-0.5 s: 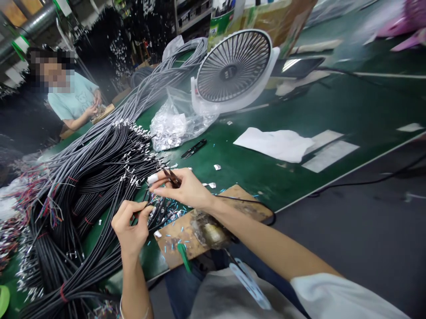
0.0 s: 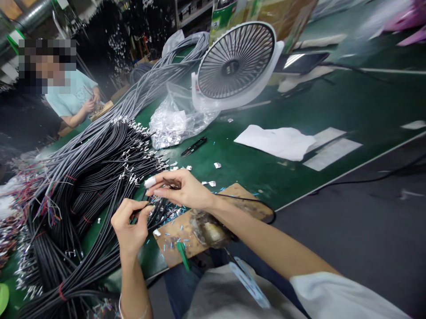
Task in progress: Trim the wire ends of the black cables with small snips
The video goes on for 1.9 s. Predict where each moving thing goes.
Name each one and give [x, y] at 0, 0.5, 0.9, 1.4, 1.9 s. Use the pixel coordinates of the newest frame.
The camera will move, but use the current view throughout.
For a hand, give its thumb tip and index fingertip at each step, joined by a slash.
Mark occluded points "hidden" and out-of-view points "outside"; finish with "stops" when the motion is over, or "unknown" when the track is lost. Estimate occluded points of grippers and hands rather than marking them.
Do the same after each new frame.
small dark snips: [172, 183] [169, 188] [169, 189] [166, 190] [173, 169]
black cable with stripped wire ends: [143, 206] [142, 204] [140, 204] [140, 203] [135, 196]
left hand: [148, 205]/[149, 205] [145, 204]/[146, 204] [143, 200]/[144, 205] [144, 198]/[146, 204] [134, 191]/[137, 194]
right hand: [153, 194]/[146, 187] [153, 198]/[144, 191] [151, 197]/[142, 187] [153, 194]/[141, 189] [156, 170]/[151, 175]

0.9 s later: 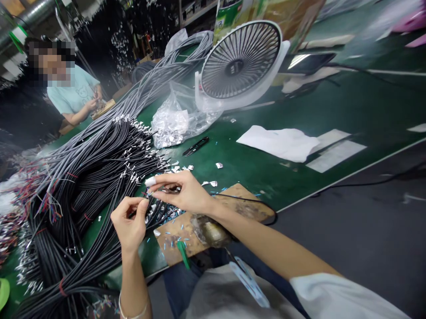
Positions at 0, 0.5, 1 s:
small dark snips: [170, 188] [168, 189] [175, 168]
black cable with stripped wire ends: [141, 202] [142, 201] [136, 195]
left hand: [145, 199]/[146, 203] [145, 197]/[147, 202] [135, 189]/[138, 193]
right hand: [153, 195]/[143, 185] [154, 193]/[142, 187] [158, 169]/[153, 173]

